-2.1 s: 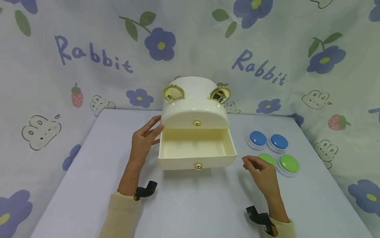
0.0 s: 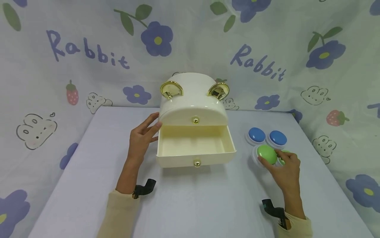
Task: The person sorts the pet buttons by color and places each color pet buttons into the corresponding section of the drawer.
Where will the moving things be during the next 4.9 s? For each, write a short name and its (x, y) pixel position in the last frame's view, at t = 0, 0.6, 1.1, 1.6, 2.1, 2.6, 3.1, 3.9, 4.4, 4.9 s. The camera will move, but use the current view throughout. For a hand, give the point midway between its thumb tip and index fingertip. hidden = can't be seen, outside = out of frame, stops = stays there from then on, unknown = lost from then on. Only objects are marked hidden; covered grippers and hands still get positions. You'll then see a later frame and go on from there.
green pet button: (266, 155) (265, 146) (251, 136) (233, 135) (214, 134) (201, 137) (189, 139) (182, 147) stops
right hand: (263, 155) (262, 147) (246, 137) (227, 136) (209, 135) (195, 138) (182, 139) (181, 140) (210, 142) (241, 145)

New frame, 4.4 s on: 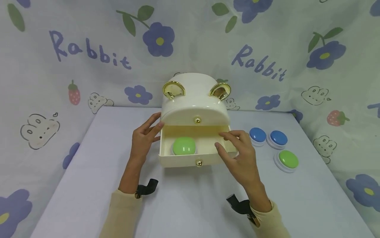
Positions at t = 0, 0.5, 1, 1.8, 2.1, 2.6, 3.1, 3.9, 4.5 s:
green pet button: (288, 160) (288, 160) (288, 160) (287, 159) (288, 160) (288, 160) (288, 156) (274, 148) (257, 142)
right hand: (212, 142) (243, 145) (255, 153) (282, 158) (288, 162) (287, 163) (285, 160) (271, 152) (254, 146)

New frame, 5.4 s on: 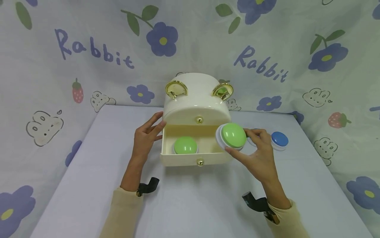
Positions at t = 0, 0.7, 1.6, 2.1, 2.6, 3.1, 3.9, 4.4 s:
green pet button: (232, 137) (214, 140) stops
cream rectangular drawer with gold knob: (200, 151) (200, 151) (200, 151) (199, 149) (199, 147) (198, 145) (198, 139) (197, 136)
right hand: (229, 142) (221, 141) (193, 167) (193, 164) (192, 161) (191, 158) (190, 149) (190, 144)

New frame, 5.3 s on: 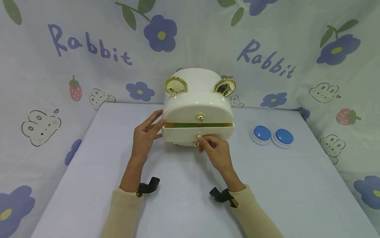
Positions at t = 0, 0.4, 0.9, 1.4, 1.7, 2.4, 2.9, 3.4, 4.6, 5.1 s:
cream curved drawer with gold knob: (193, 144) (193, 144) (193, 144) (193, 144) (193, 144) (194, 141) (195, 141) (195, 146) (197, 156) (197, 158)
right hand: (192, 142) (192, 140) (191, 138) (190, 136) (190, 137) (188, 147) (188, 149) (188, 158) (189, 179) (189, 184)

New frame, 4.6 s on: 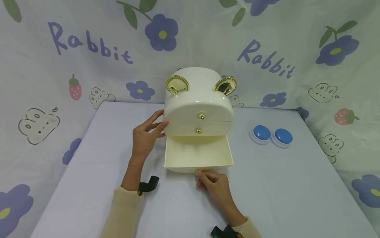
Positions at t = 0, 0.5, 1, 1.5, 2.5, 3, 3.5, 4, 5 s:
blue pet button: (261, 134) (261, 134) (261, 134) (262, 134) (262, 134) (257, 130) (245, 133) (222, 151) (196, 162)
right hand: (190, 178) (190, 183) (216, 179) (260, 138) (259, 136) (253, 132) (242, 136) (224, 147) (251, 132)

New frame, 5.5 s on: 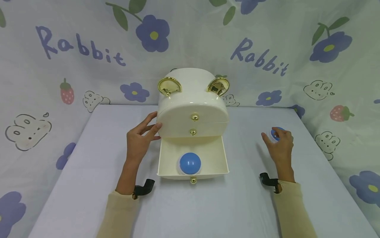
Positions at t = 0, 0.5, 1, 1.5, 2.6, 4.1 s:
blue pet button: (277, 133) (278, 135) (279, 136) (279, 136) (273, 129) (242, 136)
right hand: (262, 131) (274, 133) (278, 137) (277, 138) (269, 131) (240, 139)

